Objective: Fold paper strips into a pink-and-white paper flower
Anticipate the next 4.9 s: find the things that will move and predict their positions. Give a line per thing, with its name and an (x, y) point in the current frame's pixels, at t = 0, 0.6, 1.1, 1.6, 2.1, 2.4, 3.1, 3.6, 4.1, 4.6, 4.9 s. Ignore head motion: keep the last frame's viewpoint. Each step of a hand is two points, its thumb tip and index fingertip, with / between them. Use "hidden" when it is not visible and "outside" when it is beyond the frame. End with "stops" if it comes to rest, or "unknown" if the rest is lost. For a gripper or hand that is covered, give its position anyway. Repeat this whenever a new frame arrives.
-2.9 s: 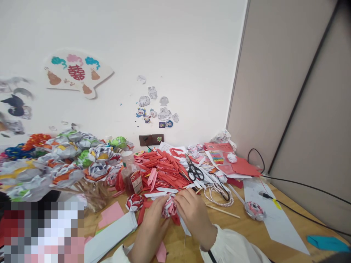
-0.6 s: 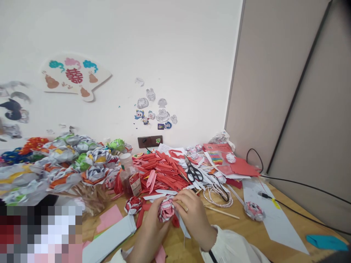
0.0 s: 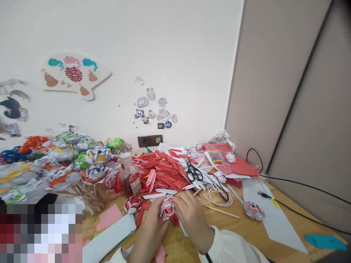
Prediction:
left hand: (164, 216)/(168, 199) (164, 215)/(168, 198) (165, 212)/(162, 197) (170, 210)/(160, 191) (171, 214)/(164, 198) (168, 211)/(162, 197) (163, 215)/(164, 199) stops

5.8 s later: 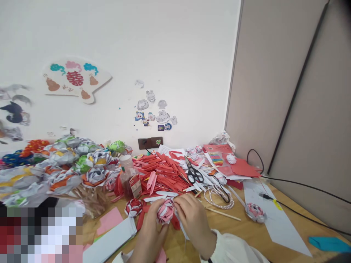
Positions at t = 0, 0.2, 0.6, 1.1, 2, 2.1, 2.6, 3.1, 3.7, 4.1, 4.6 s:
pink-and-white paper flower: (166, 212) (166, 212) (168, 213) (168, 213) (166, 210) (166, 210) (165, 211) (165, 208) (166, 210) (166, 210) (167, 204)
left hand: (162, 220)/(164, 201) (162, 221)/(166, 201) (162, 222)/(168, 202) (163, 222)/(168, 203) (163, 220)/(165, 200) (163, 220)/(165, 200) (170, 217)/(164, 198) (174, 214)/(168, 199) (176, 217)/(172, 205) (175, 217)/(172, 204) (171, 213)/(172, 204)
right hand: (178, 203)/(173, 207) (177, 202)/(173, 204) (176, 202)/(174, 207) (176, 200)/(175, 209) (177, 201)/(175, 208) (178, 202)/(174, 208) (177, 202)/(175, 208) (175, 203)/(174, 206) (172, 211)/(172, 216) (171, 214)/(172, 217) (174, 206)/(175, 209)

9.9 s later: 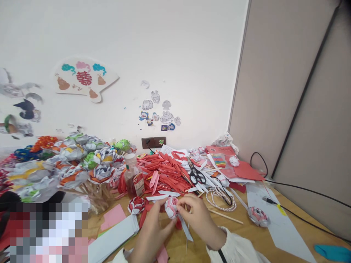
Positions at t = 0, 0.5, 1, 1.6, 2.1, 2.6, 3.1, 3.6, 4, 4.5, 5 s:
right hand: (178, 207)/(175, 211) (177, 210)/(174, 213) (178, 205)/(177, 210) (180, 205)/(176, 204) (178, 208)/(176, 206) (179, 204)/(176, 206) (182, 206)/(178, 207) (179, 208)/(177, 209) stops

